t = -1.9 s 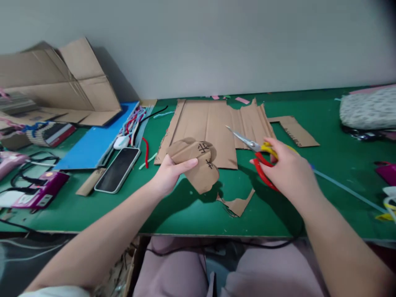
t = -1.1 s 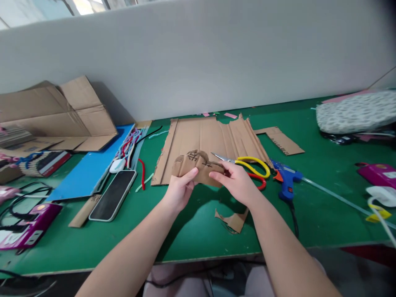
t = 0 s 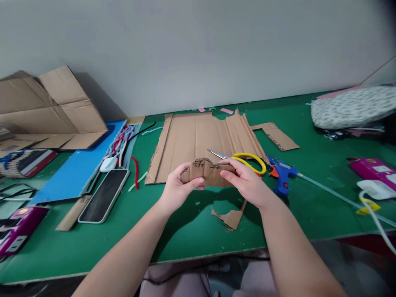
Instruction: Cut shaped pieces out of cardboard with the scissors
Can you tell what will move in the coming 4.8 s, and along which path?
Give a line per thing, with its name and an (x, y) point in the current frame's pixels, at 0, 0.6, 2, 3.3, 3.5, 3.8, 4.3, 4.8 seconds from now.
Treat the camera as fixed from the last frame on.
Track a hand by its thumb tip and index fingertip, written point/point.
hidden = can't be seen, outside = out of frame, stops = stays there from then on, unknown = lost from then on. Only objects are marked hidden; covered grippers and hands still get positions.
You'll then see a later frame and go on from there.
left hand: (205, 180)/(200, 168) (207, 184)/(206, 177) (207, 185)/(201, 160) (202, 178)/(196, 159) (202, 179)/(199, 169) (201, 179)/(197, 172) (203, 178)/(200, 169) (201, 176)/(201, 166)
right hand: (219, 172)/(213, 166) (215, 182)/(213, 174) (215, 180)/(209, 163) (212, 177)/(214, 175) (214, 180)/(218, 183) (216, 179)/(216, 182) (215, 185)/(216, 182) (257, 155)/(216, 180)

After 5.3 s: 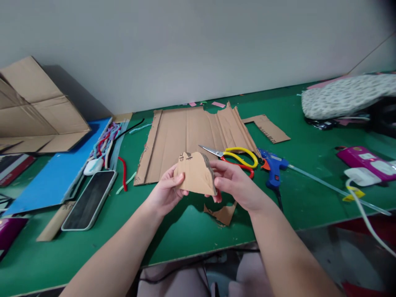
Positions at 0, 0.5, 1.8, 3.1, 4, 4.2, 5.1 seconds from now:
left hand: (188, 174)/(191, 165) (192, 176)/(174, 148) (197, 185)/(180, 154) (198, 183)/(187, 164) (196, 182)/(187, 166) (196, 183)/(185, 158) (195, 183)/(190, 159)
right hand: (208, 180)/(195, 167) (209, 156)/(205, 164) (210, 161)/(211, 166) (213, 166)/(213, 167) (211, 168)/(209, 166) (212, 169)/(210, 167) (210, 159)/(212, 169)

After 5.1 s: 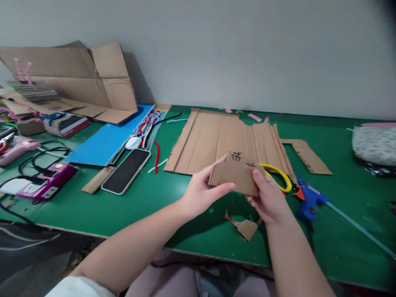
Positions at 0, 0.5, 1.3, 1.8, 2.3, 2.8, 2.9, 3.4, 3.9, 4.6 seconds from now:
stack of cloud-shaped cardboard cutouts: (236, 174) (241, 176) (244, 176) (242, 167) (247, 173) (246, 173) stops
left hand: (237, 187)/(232, 162) (236, 201)/(237, 161) (231, 179)/(228, 159) (227, 172)/(225, 163) (231, 181)/(231, 164) (228, 179)/(229, 164) (228, 179)/(228, 165) (227, 178)/(229, 168) (240, 207)/(234, 163) (239, 209)/(236, 169)
right hand: (252, 169)/(246, 179) (255, 167)/(250, 179) (258, 169)/(254, 179) (264, 176)/(247, 174) (243, 177)/(242, 183) (245, 176)/(242, 184) (242, 177)/(241, 183) (242, 177)/(238, 181) (254, 173)/(245, 189) (250, 171)/(245, 190)

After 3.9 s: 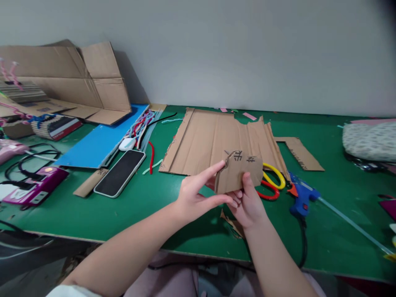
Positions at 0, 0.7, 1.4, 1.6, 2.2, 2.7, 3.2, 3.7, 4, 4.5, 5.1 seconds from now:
stack of cloud-shaped cardboard cutouts: (238, 172) (237, 172) (238, 172) (238, 172) (245, 172) (241, 177) (242, 178) (239, 173) (244, 176) (239, 173) (240, 187)
left hand: (234, 206)/(227, 162) (233, 207)/(229, 168) (230, 196)/(227, 165) (229, 197)/(228, 166) (224, 192)/(231, 172) (226, 184)/(223, 180) (228, 184)/(225, 180) (216, 174)/(218, 172) (219, 175)/(222, 173) (215, 173)/(215, 173) (221, 190)/(224, 190)
right hand: (247, 171)/(239, 188) (243, 170)/(239, 189) (244, 168)/(237, 186) (245, 168)/(238, 186) (252, 173)/(246, 189) (233, 180)/(239, 187) (233, 178)/(239, 188) (274, 194)/(257, 166) (285, 216)/(271, 166) (262, 194)/(265, 165) (248, 197)/(246, 188)

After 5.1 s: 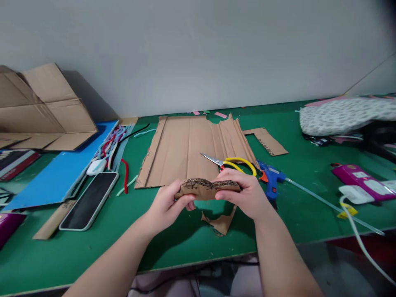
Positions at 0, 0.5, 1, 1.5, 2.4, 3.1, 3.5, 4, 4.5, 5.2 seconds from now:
stack of cloud-shaped cardboard cutouts: (207, 189) (205, 187) (205, 186) (204, 187) (202, 187) (214, 228) (210, 232) (194, 216) (190, 215) (189, 222)
left hand: (191, 195)/(194, 194) (193, 192)/(192, 194) (190, 187)/(192, 183) (191, 189)/(188, 190) (192, 191)/(191, 193) (200, 225)/(191, 214) (213, 226)/(213, 215) (191, 202)/(197, 197) (190, 206)/(191, 199) (193, 213)/(186, 202)
right hand: (211, 197)/(211, 189) (210, 191)/(209, 186) (209, 196)/(219, 199) (210, 197)/(216, 200) (207, 189)/(209, 190) (217, 241)/(221, 244) (209, 240)/(211, 240) (198, 251)/(216, 276) (200, 250)/(207, 278) (204, 250)/(202, 262)

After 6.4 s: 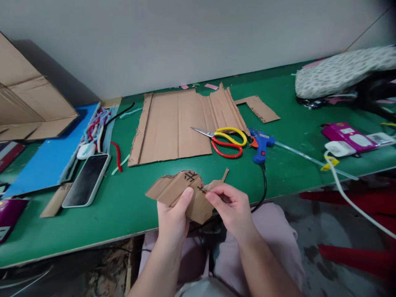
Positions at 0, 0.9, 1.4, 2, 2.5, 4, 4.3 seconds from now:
stack of cloud-shaped cardboard cutouts: (183, 194) (225, 181) (212, 170) (195, 172) (203, 201) (200, 178) (193, 175)
notched cardboard offcut: (218, 181) (218, 181) (218, 181) (218, 181) (216, 215) hidden hidden
left hand: (190, 185)/(180, 177) (194, 196)/(193, 178) (174, 174)/(176, 167) (150, 210)/(156, 202) (199, 246)/(212, 236) (211, 269)/(218, 265) (211, 268)/(217, 266)
right hand: (207, 192)/(207, 200) (235, 191)/(239, 196) (223, 178)/(227, 184) (206, 172)/(208, 173) (215, 190)/(215, 190) (209, 178)/(211, 176) (202, 175)/(203, 173)

